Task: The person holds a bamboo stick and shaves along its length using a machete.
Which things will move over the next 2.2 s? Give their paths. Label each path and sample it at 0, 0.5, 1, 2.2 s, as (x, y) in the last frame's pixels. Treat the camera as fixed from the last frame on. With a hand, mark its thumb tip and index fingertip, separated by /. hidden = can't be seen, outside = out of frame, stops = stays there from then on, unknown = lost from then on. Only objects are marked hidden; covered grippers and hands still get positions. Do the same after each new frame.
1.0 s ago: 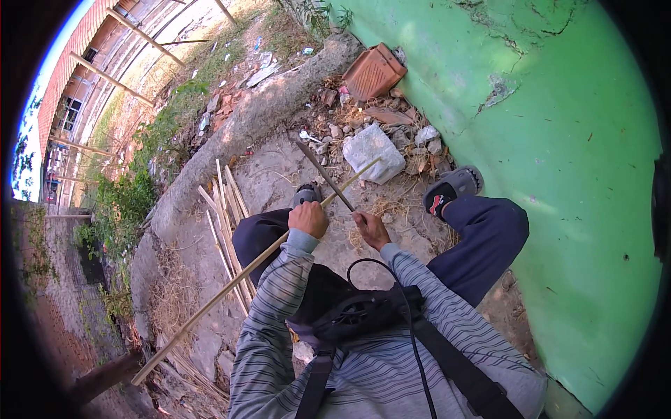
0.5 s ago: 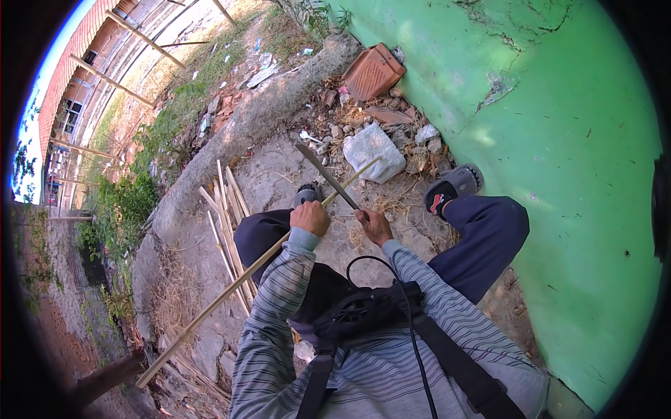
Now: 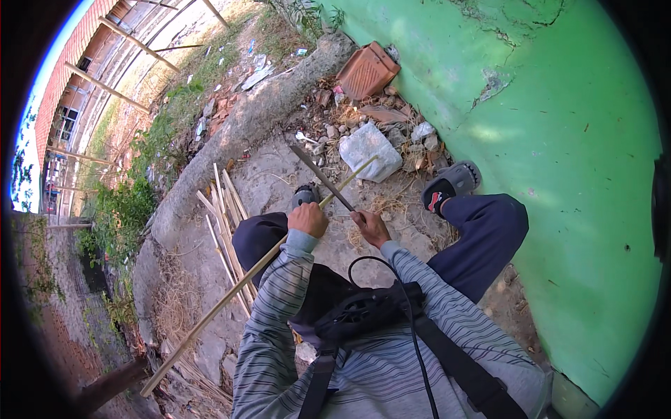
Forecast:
machete with dark blade: (329, 184) (323, 186) (346, 176) (331, 181)
right hand: (352, 213)/(357, 219) (346, 214)/(354, 219) (363, 204)/(367, 213) (353, 218)/(360, 217)

